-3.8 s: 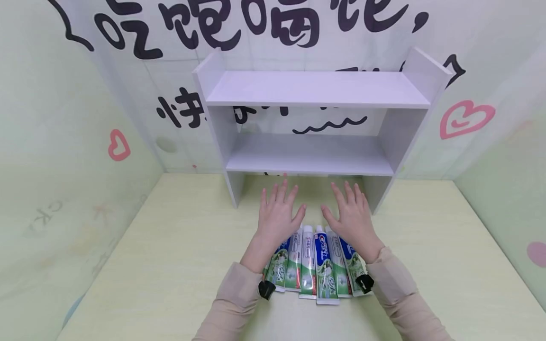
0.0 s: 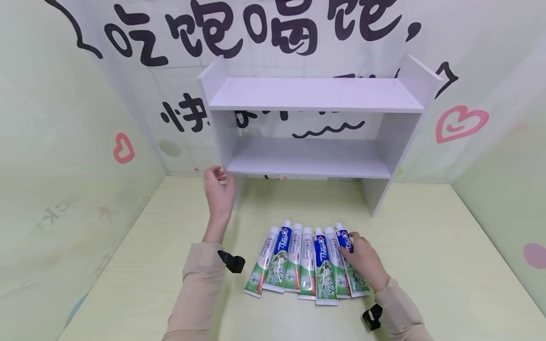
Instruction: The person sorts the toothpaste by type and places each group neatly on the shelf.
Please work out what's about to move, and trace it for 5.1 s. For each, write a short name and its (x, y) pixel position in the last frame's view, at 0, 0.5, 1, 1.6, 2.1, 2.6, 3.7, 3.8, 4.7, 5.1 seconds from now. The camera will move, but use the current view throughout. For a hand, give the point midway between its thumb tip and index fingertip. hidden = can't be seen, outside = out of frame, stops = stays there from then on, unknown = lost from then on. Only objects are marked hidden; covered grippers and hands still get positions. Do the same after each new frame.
blue and green Crest toothpaste tube: (352, 261) (350, 261) (351, 262) (351, 262) (350, 250) (351, 228) (370, 165) (374, 158) (375, 104) (378, 91)
right hand: (336, 241) (338, 248) (339, 255) (339, 256) (339, 244) (339, 220) (357, 158) (360, 151) (361, 100) (363, 87)

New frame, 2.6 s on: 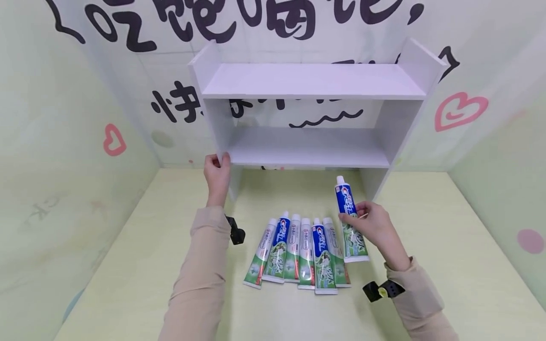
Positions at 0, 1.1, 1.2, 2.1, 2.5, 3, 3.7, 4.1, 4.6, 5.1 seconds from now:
blue and green Crest toothpaste tube: (351, 221) (371, 156) (375, 149) (376, 92) (380, 78) (375, 76) stops
right hand: (338, 213) (358, 148) (361, 141) (362, 88) (364, 74) (364, 71) (364, 59) (366, 61) (375, 111) (368, 164)

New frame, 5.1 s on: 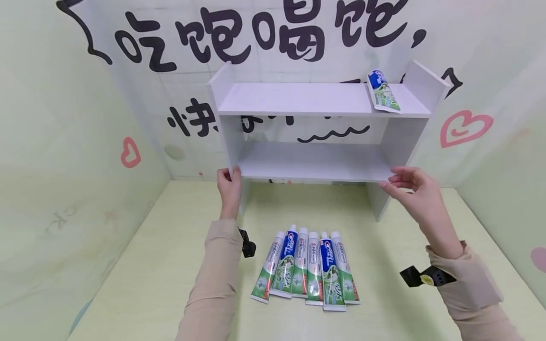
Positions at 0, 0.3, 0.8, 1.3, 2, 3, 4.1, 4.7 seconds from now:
right hand: (376, 177) (371, 191) (359, 210) (353, 221) (343, 239) (333, 261) (335, 265) (339, 261)

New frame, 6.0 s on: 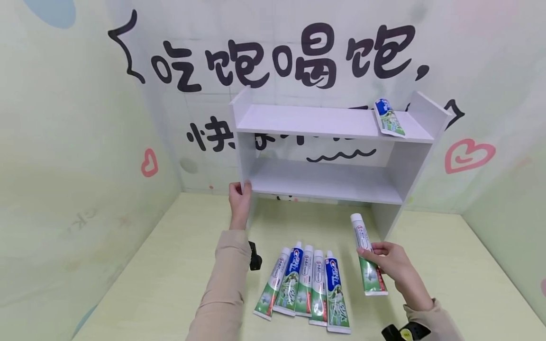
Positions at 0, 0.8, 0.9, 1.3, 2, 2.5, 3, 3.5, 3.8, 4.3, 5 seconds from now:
white and green toothpaste tube: (367, 256) (373, 238) (373, 235) (372, 227) (373, 203) (374, 194) (371, 184) stops
right hand: (354, 249) (360, 232) (360, 230) (360, 221) (360, 199) (361, 188) (360, 180) (357, 179) (355, 181) (357, 180) (358, 176)

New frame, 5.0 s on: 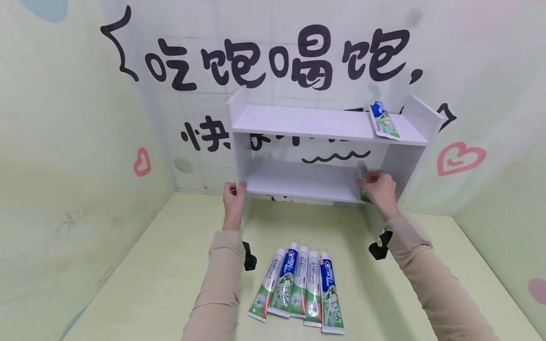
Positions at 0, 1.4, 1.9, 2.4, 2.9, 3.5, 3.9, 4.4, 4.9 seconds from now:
right hand: (353, 178) (335, 213) (329, 238) (328, 252) (324, 268) (320, 277) (319, 285) stops

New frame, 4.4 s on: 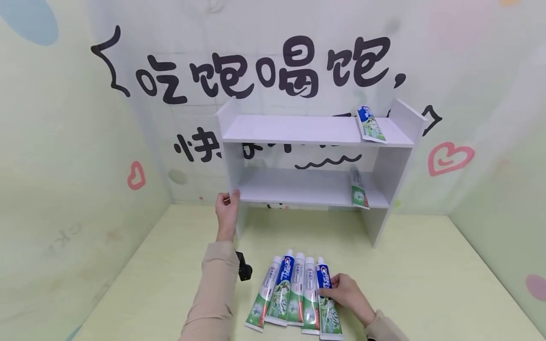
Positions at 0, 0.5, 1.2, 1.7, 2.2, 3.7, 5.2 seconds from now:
blue and green Crest toothpaste tube: (327, 299) (326, 299) (326, 297) (327, 285) (329, 260) (324, 190) (322, 125)
right hand: (315, 289) (315, 288) (316, 289) (315, 272) (316, 247) (311, 178) (312, 118)

